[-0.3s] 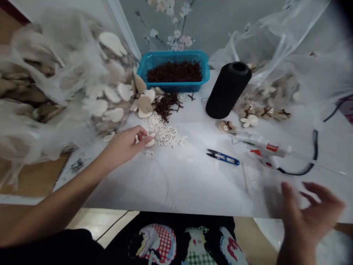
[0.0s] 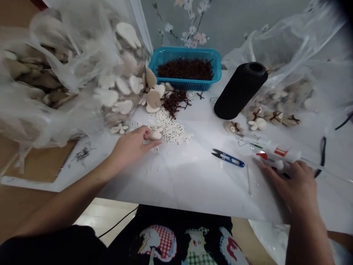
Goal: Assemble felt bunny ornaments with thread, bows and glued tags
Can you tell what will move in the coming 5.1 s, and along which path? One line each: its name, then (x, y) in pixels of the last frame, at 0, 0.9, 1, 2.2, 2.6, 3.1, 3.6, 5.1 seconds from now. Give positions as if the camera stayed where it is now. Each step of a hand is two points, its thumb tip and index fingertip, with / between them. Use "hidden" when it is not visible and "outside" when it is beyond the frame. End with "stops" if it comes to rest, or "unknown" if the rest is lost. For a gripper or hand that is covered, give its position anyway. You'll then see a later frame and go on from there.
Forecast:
beige felt bunny: (155, 135) (199, 150) (198, 149) (196, 148) (194, 141) (195, 143) stops
white hot glue gun: (276, 155) (242, 155) (238, 156) (237, 157) (243, 158) (240, 161) (239, 162) (274, 159)
small white tag: hidden (195, 158) (194, 158) (194, 155) (192, 147) stops
left hand: (162, 140)/(151, 136) (201, 156)/(190, 156) (200, 156)/(190, 156) (198, 152)/(188, 153) (197, 146)/(187, 146) stops
right hand: (261, 166)/(278, 167) (226, 162)/(243, 179) (228, 164)/(238, 176) (231, 167)/(238, 175) (234, 167)/(243, 178) (233, 170)/(239, 177) (232, 170)/(239, 177) (250, 160)/(257, 170)

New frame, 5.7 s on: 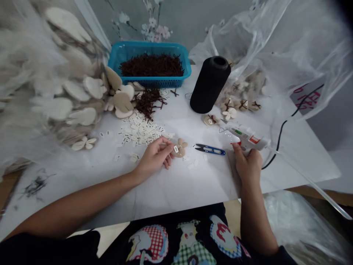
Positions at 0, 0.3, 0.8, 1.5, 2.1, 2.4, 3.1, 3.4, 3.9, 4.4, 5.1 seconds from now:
small white tag: (176, 149) (177, 151) (177, 152) (178, 152) (179, 158) (198, 164) (194, 155) (192, 151) (182, 151) stops
left hand: (179, 145)/(171, 148) (176, 148)/(173, 148) (178, 153)/(175, 152) (177, 155)/(174, 157) (178, 163)/(179, 167) (184, 158)/(167, 165) (181, 147)/(175, 146) (182, 148)/(177, 149) (179, 149)/(176, 151) stops
right hand: (234, 145)/(236, 148) (233, 144)/(238, 145) (233, 146)/(244, 151) (246, 174)/(269, 192) (180, 160)/(180, 158) (202, 165)/(196, 166) (204, 167)/(201, 171) (197, 150)/(194, 152) (187, 149)/(185, 151) (194, 157)/(185, 156) (195, 158)/(187, 161)

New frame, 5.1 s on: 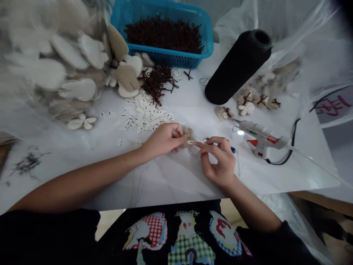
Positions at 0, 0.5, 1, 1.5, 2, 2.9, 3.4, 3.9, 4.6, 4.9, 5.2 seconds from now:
beige felt bunny: (188, 136) (162, 139) (164, 141) (165, 145) (164, 142) (167, 156) (169, 156) stops
small white tag: (190, 142) (162, 147) (165, 151) (165, 153) (164, 151) (165, 163) (167, 163) stops
brown ribbon bow: hidden hidden (170, 112) (170, 112) (168, 115) (184, 144) (185, 144) (169, 153) stops
small bunch of brown bows: hidden (151, 98) (174, 124) (176, 125) (182, 123) stops
left hand: (189, 139)/(182, 142) (157, 145)/(150, 146) (160, 148)/(154, 150) (160, 150)/(155, 152) (159, 147)/(154, 148) (163, 157)/(157, 159) (165, 157)/(163, 158) (165, 154)/(168, 156) stops
right hand: (206, 152)/(198, 154) (149, 104)/(147, 95) (184, 124)/(180, 115) (184, 131)/(179, 130) (172, 115)/(174, 117) (189, 146)/(186, 145) (190, 146)/(187, 145) (175, 154)/(171, 155) (176, 156)/(170, 159) (180, 155)/(176, 156) (190, 149)/(183, 150)

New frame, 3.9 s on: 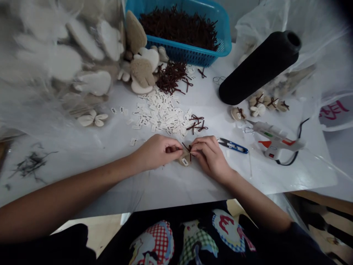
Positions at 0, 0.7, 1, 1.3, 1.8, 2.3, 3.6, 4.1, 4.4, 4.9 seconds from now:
beige felt bunny: (185, 156) (186, 157) (187, 157) (188, 155) (231, 156) (270, 132) (249, 131) (263, 123) (272, 130) (251, 129)
small white tag: (185, 162) (185, 162) (185, 162) (185, 161) (227, 172) (267, 150) (248, 145) (262, 138) (269, 144) (249, 139)
brown ribbon bow: (189, 151) (189, 153) (190, 154) (190, 152) (241, 155) (296, 125) (262, 125) (280, 114) (290, 121) (263, 115)
left hand: (182, 152)/(184, 154) (184, 153)/(185, 154) (185, 153)/(185, 154) (184, 153)/(184, 154) (224, 156)/(214, 154) (260, 134)/(245, 134) (248, 128)/(234, 130) (257, 121)/(247, 121) (259, 129)/(256, 126) (250, 120)/(244, 121)
right hand: (193, 152)/(189, 153) (194, 154)/(188, 158) (199, 153)/(196, 154) (211, 147)/(204, 148) (308, 161)/(314, 173) (290, 135)/(280, 135) unknown

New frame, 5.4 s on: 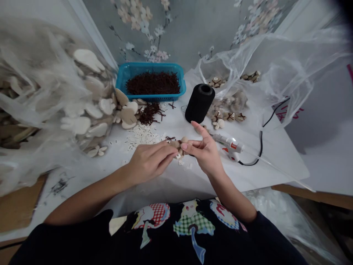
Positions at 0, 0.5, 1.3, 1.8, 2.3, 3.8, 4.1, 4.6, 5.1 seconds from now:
left hand: (174, 153)/(177, 155) (175, 154)/(173, 143) (180, 147)/(173, 147) (179, 149)/(171, 149) (178, 151)/(171, 150) (175, 151)/(169, 149) stops
right hand: (183, 145)/(192, 123) (183, 147)/(191, 122) (187, 143)/(197, 125) (194, 136)/(203, 123) (191, 146)/(199, 127) (187, 150)/(201, 126) (179, 151)/(187, 130) (187, 143)/(195, 137) (201, 141)/(208, 125)

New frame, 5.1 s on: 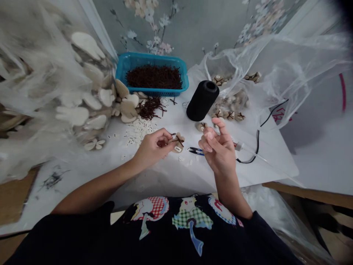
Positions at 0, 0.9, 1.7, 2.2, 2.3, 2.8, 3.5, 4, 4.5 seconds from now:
beige felt bunny: (178, 143) (182, 148) (182, 147) (180, 145) (180, 146) (180, 147) (180, 147) (181, 149) (181, 151)
small white tag: (178, 149) (181, 155) (180, 153) (179, 151) (179, 152) (179, 153) (179, 152) (180, 154) (180, 156)
brown ribbon bow: (179, 141) (183, 144) (183, 144) (182, 143) (182, 142) (182, 143) (182, 144) (183, 145) (183, 147)
left hand: (179, 143)/(171, 144) (179, 148)/(174, 147) (179, 147)/(176, 146) (178, 145)/(174, 144) (179, 146)/(174, 145) (180, 146)/(175, 146) (179, 147)/(174, 145) (180, 148)/(175, 146) (178, 150)/(179, 144)
right hand: (208, 136)/(214, 121) (189, 148)/(183, 145) (188, 145)/(186, 147) (189, 144)/(185, 145) (187, 145)/(183, 143) (187, 148)/(183, 148) (187, 149)/(183, 149) stops

